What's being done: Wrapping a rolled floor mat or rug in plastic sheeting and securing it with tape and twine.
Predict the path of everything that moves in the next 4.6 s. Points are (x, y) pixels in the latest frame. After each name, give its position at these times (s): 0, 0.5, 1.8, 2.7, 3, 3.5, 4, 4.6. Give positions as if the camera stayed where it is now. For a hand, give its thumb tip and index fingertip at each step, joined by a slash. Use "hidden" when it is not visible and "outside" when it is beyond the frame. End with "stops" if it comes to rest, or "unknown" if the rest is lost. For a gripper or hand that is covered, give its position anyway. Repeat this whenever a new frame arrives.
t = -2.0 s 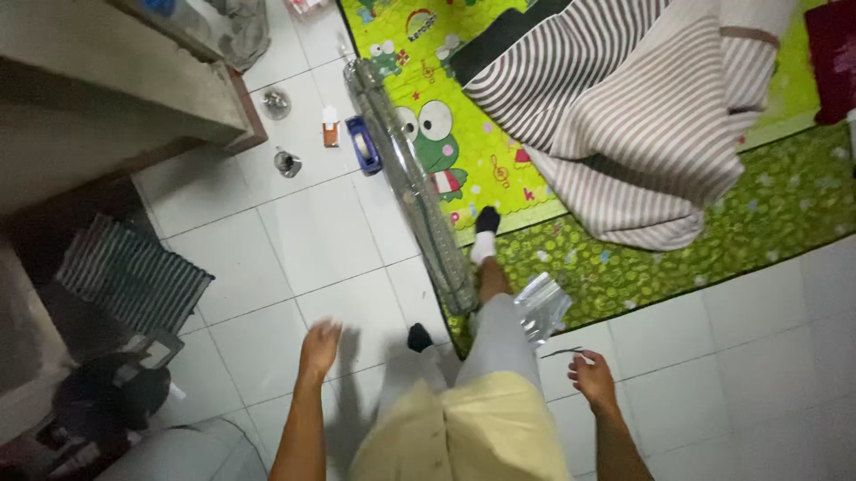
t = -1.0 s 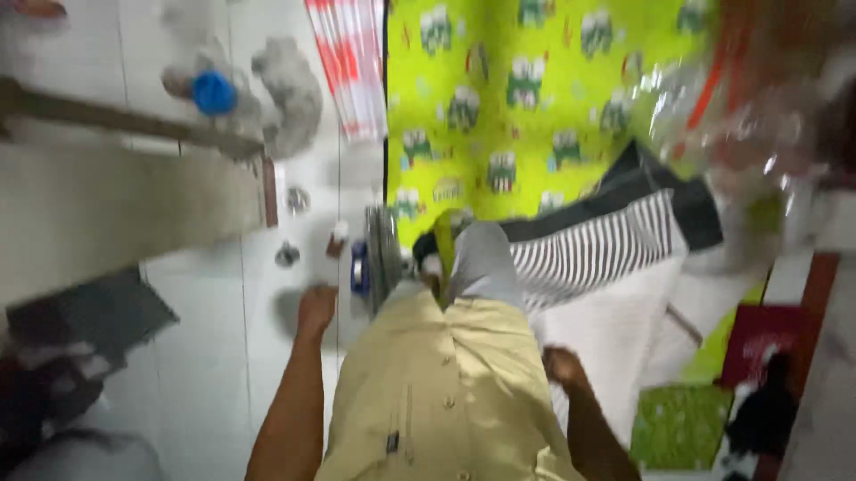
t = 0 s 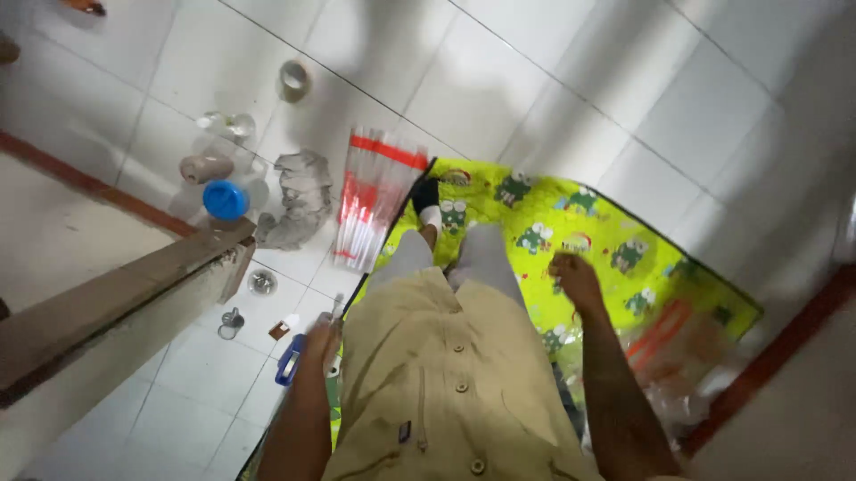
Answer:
left hand: (340, 290)/(335, 290) (346, 0)/(339, 6) outside outside outside outside (99, 13)/(94, 36) (143, 10)/(149, 26)
right hand: (560, 259)/(555, 256) (596, 144)/(591, 150) outside outside outside outside outside outside

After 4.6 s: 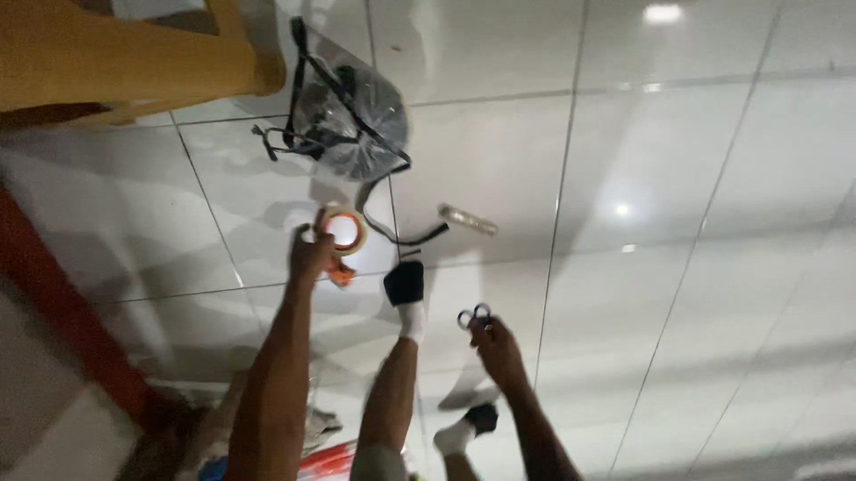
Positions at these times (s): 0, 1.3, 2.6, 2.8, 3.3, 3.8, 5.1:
blue-handled scissors: (476, 322) outside outside outside outside outside outside
orange tape dispenser with tape roll: (341, 240) outside outside outside outside outside outside
left hand: (333, 238)/(320, 236) outside outside outside outside outside outside
right hand: (475, 325)/(476, 331) outside outside outside outside outside outside

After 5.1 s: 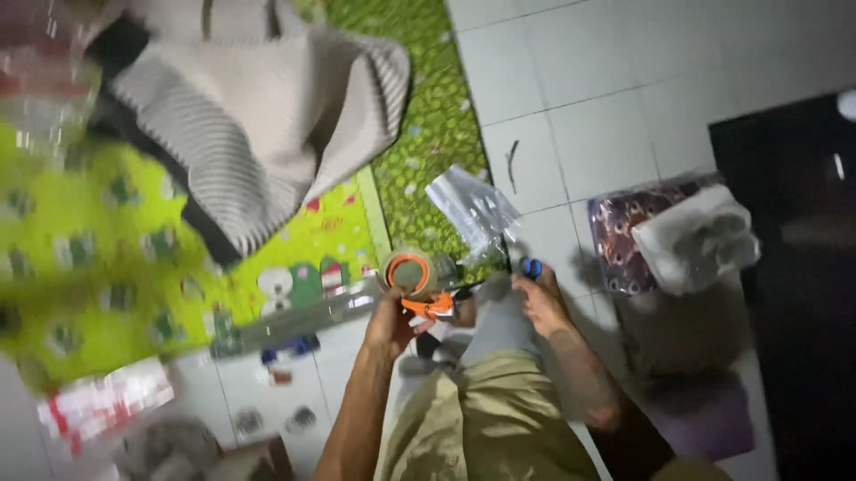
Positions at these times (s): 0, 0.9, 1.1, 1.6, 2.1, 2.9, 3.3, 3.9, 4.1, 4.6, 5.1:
blue-handled scissors: (530, 270) (462, 231) (457, 231) (479, 201) (469, 214) (486, 240) stops
orange tape dispenser with tape roll: (415, 283) (412, 218) stops
clear plastic offcut: (473, 214) (473, 214) (473, 214) (515, 208) (525, 207) (536, 196) (534, 200) (530, 198) (532, 196) (531, 200) (523, 201)
left hand: (405, 288)/(417, 287) (411, 220)/(406, 223) (407, 216)/(401, 221) (466, 248)/(465, 253) (478, 252)/(472, 247) (495, 250)/(498, 245) (496, 249)/(499, 243) (502, 244)/(498, 246) (506, 241)/(504, 242) stops
right hand: (515, 275)/(523, 263) (463, 239)/(461, 224) (460, 236)/(452, 225) (469, 204)/(481, 200) (475, 214)/(464, 216) (494, 239)/(491, 238) (489, 243)/(489, 247) (489, 243)/(489, 244) stops

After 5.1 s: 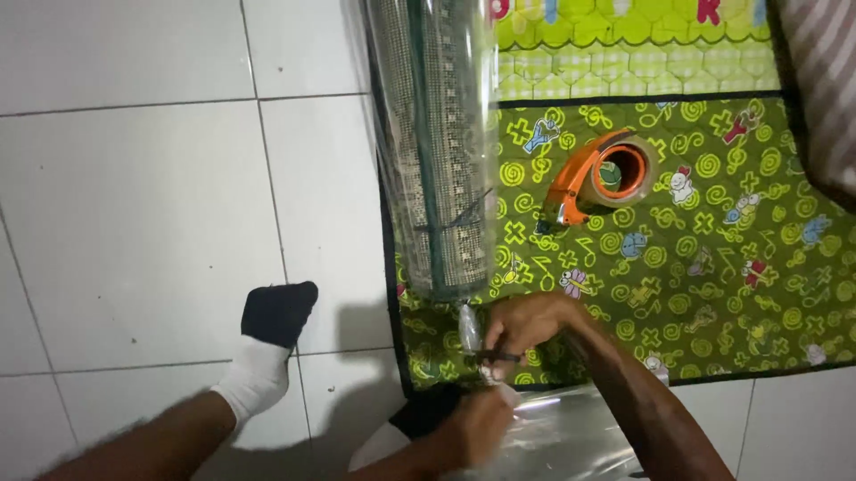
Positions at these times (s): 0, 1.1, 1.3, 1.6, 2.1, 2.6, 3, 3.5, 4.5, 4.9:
rolled mat wrapped in clear plastic: (433, 120) (433, 120) outside outside outside outside outside outside outside outside
blue-handled scissors: (490, 355) (620, 321) (617, 319) (649, 329) (471, 351) (466, 346) (521, 321) (494, 302) (481, 239) (425, 213)
clear plastic offcut: (562, 434) (594, 432) stops
left hand: (511, 413)/(508, 411) (344, 214)/(460, 156) (390, 179)/(452, 141) (458, 172)/(455, 125) (553, 247)/(550, 228) (538, 288)/(551, 288) (543, 309)/(545, 304) (546, 333)/(547, 322) (493, 174)/(569, 165) (527, 125)/(522, 125)
right hand: (497, 379)/(498, 371) (605, 346)/(639, 307) (608, 340)/(618, 318) (623, 342)/(640, 326) (421, 360)/(465, 354) (433, 340)/(456, 336) (502, 317)/(522, 305) (479, 295)/(499, 284) (457, 231)/(481, 225) (399, 199)/(418, 200)

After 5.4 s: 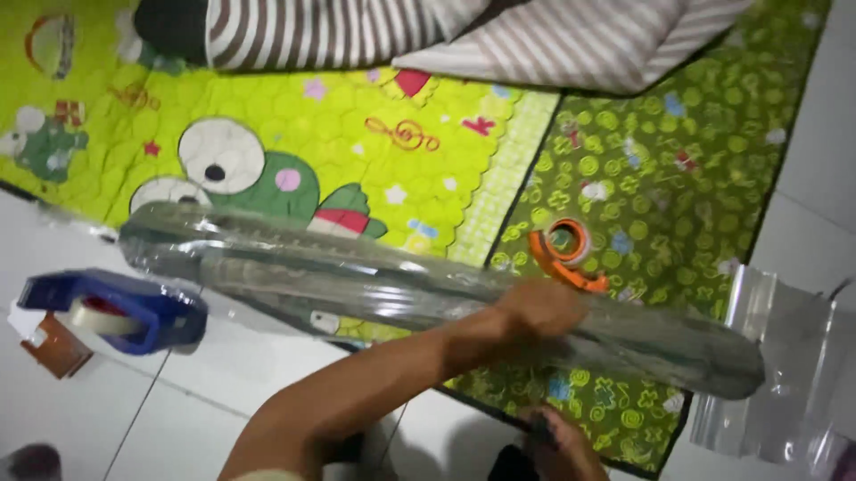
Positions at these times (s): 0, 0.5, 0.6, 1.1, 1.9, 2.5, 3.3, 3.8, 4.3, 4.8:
rolled mat wrapped in clear plastic: (435, 294) (423, 297) (427, 300) (446, 295) (536, 324) (542, 328) (507, 322) (484, 317) (484, 311) (505, 321)
blue-handled scissors: (539, 428) (502, 423) (487, 430) (490, 398) (495, 338) (445, 324) (378, 305) (366, 307) (355, 309) (342, 311)
left hand: (561, 325)/(557, 320) (576, 329)/(573, 328) (589, 333)/(588, 330) (510, 327)/(513, 309) (502, 301)/(497, 299) (500, 299)/(503, 282) (376, 273)/(376, 266) (375, 267)/(383, 265) (380, 264)/(384, 261) (366, 262)/(376, 240)
right hand: (525, 435)/(521, 410) (495, 405)/(494, 400) (487, 413)/(481, 411) (457, 335)/(459, 325) (475, 344)/(473, 341) (414, 334)/(416, 313) (374, 319)/(375, 315) (340, 340)/(347, 339) (323, 290)/(322, 273) (332, 321)/(336, 302)

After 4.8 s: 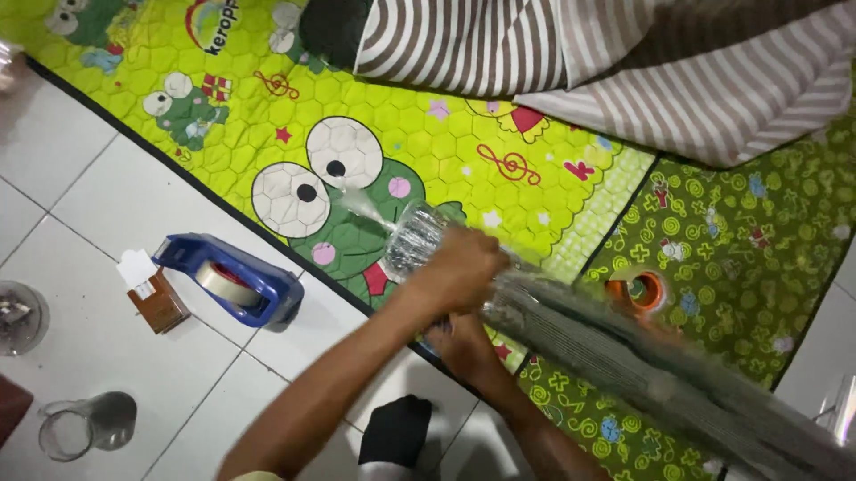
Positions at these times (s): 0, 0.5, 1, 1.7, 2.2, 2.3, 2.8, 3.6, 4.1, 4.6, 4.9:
rolled mat wrapped in clear plastic: (622, 367) (607, 363) (618, 361) (570, 339) (473, 275) (473, 281) (451, 282) (454, 281) (471, 287) (468, 298) (477, 312)
blue-handled scissors: (441, 322) (417, 299) (410, 284) (543, 418) (588, 443) stops
left hand: (480, 281)/(492, 261) (410, 251)/(419, 242) (408, 261)/(423, 243) (471, 301)/(469, 283) (417, 252)/(411, 206) (460, 303)/(444, 249) (606, 389)/(579, 352) (616, 380)/(601, 362) (608, 396)/(628, 370) (629, 398)/(624, 365) (626, 414)/(628, 385)
right hand: (426, 329)/(430, 311) (407, 326)/(409, 318) (397, 303)/(401, 297) (542, 439)/(554, 438) (636, 426)/(692, 396) (625, 412)/(694, 364) (600, 372)/(615, 365) (624, 389)/(635, 369) (637, 397)/(639, 394) (642, 386)/(637, 391) (633, 424)/(652, 403)

